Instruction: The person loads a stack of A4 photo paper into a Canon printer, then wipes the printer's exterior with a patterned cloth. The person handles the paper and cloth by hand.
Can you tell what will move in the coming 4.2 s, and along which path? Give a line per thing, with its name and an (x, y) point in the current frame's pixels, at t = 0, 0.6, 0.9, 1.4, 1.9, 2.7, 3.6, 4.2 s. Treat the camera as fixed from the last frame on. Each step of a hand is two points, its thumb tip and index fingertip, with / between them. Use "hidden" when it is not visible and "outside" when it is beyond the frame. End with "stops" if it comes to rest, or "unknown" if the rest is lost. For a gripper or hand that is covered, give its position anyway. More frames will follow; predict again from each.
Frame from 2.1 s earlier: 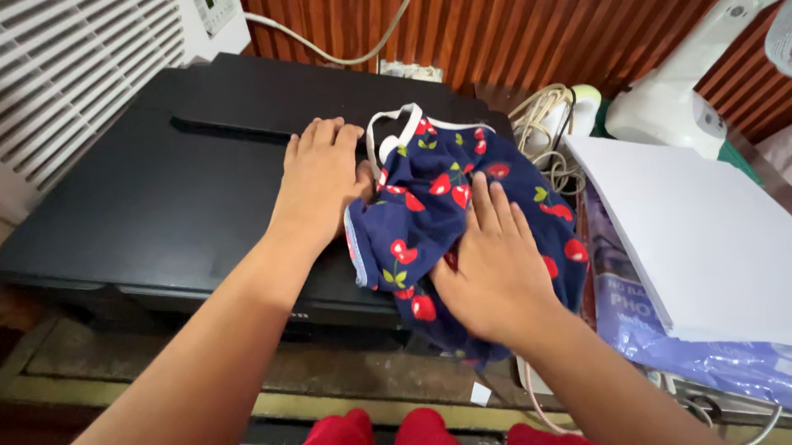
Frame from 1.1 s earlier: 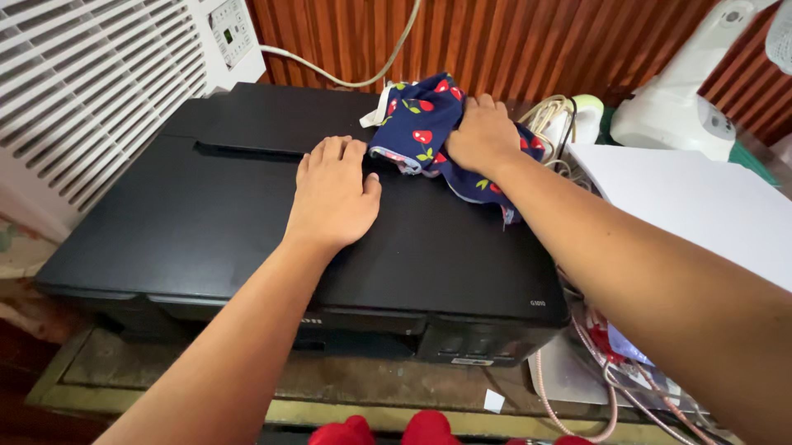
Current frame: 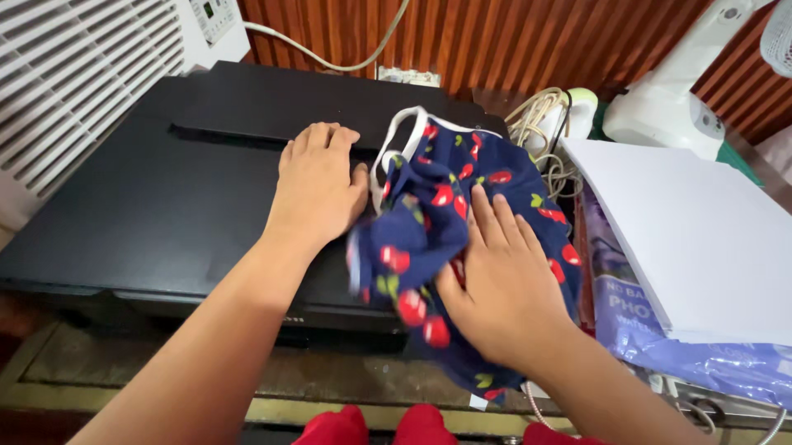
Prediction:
navy cherry-print cloth: (460, 241) (387, 137) (230, 129) (338, 221) (345, 164) (417, 122) (403, 107) (255, 90)
left hand: (361, 169)/(353, 136) (299, 101)/(303, 116) (275, 119)/(266, 90) (261, 166)/(231, 134) (416, 152)/(391, 107) (489, 130)/(467, 108) (451, 95)/(429, 92) (333, 73)/(305, 80)
right hand: (449, 265)/(480, 206) (340, 132)/(372, 89) (229, 138)/(223, 136) (414, 188)/(420, 169) (499, 130)/(493, 126) (583, 125)/(530, 129) (541, 135)/(507, 150) (533, 134)/(499, 150)

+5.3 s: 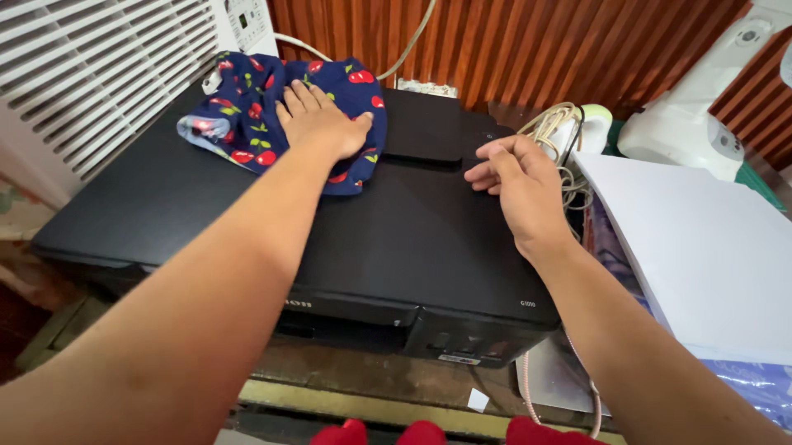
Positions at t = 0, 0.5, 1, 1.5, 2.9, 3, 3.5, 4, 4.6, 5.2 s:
navy cherry-print cloth: (287, 121) (294, 110) (307, 101) (357, 124) (337, 118) (364, 119) (226, 113) (258, 210) (121, 210) (502, 196)
left hand: (375, 117)/(307, 82) (416, 126)/(336, 78) (423, 110)/(375, 77) (453, 122)/(397, 95) (412, 129)/(398, 100) (437, 135)/(424, 106) (269, 107)/(243, 89) (379, 197)/(316, 166) (232, 183)/(165, 153) (600, 260)/(577, 229)
right hand: (496, 149)/(484, 154) (488, 154)/(482, 156) (497, 157)/(489, 156) (496, 156)/(488, 156) (475, 166)/(470, 158) (475, 168)/(470, 161) (482, 161)/(479, 159) (505, 138)/(494, 141) (551, 125)/(530, 128) (464, 94)/(445, 98)

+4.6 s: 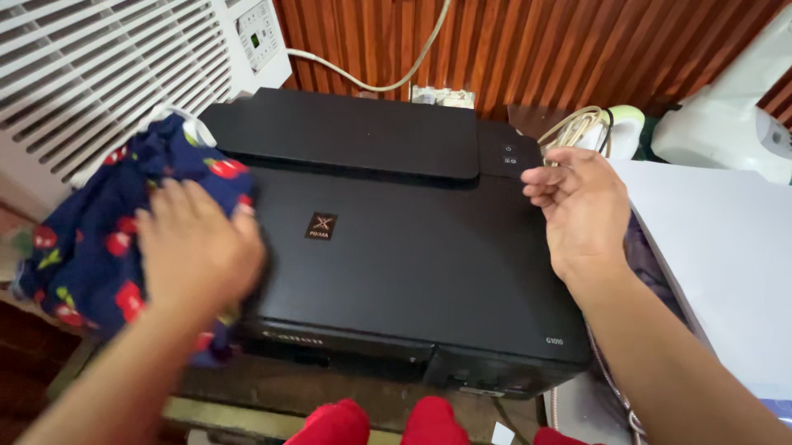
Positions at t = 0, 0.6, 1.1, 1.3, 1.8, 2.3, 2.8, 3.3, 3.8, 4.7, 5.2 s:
navy cherry-print cloth: (139, 235) (520, 228) (304, 227) (432, 240) (472, 254) (469, 249) (474, 259) (367, 222) (147, 212) (154, 209) (166, 215)
left hand: (247, 209)/(184, 178) (625, 302)/(600, 266) (392, 235)/(361, 189) (536, 276)/(505, 218) (573, 303)/(541, 244) (580, 302)/(557, 232) (554, 310)/(524, 244) (453, 226)/(403, 181) (209, 196)/(154, 178) (264, 182)/(184, 147) (319, 221)/(220, 153)
right hand: (574, 156)/(551, 159) (483, 120)/(463, 123) (468, 113)/(449, 121) (465, 112)/(451, 119) (469, 109)/(453, 122) (472, 104)/(458, 118) (458, 118)/(458, 112) (470, 114)/(480, 99) (466, 129)/(492, 109) (476, 131)/(493, 124) (470, 133)/(490, 121)

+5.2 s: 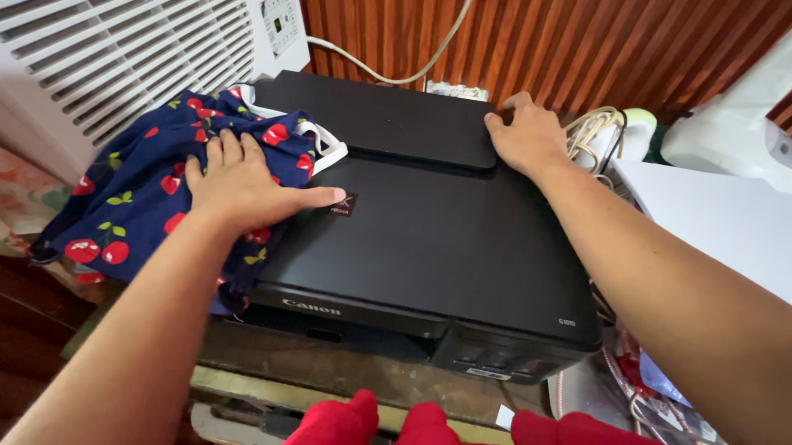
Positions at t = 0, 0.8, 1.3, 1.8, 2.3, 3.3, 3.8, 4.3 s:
navy cherry-print cloth: (186, 192) (243, 213) (251, 209) (240, 220) (438, 221) (450, 247) (188, 208) (163, 194)
left hand: (338, 202)/(238, 131) (356, 214)/(330, 213) (364, 221)/(329, 214) (387, 252)/(367, 216) (604, 263)/(544, 199) (502, 305)/(481, 247) (282, 206)/(231, 184) (239, 162)/(206, 128)
right hand: (490, 116)/(510, 105) (491, 116)/(507, 107) (491, 119)/(507, 109) (478, 119)/(495, 105) (487, 106)/(495, 103) (478, 98)/(482, 147) (476, 106)/(480, 121) (483, 103)/(497, 109)

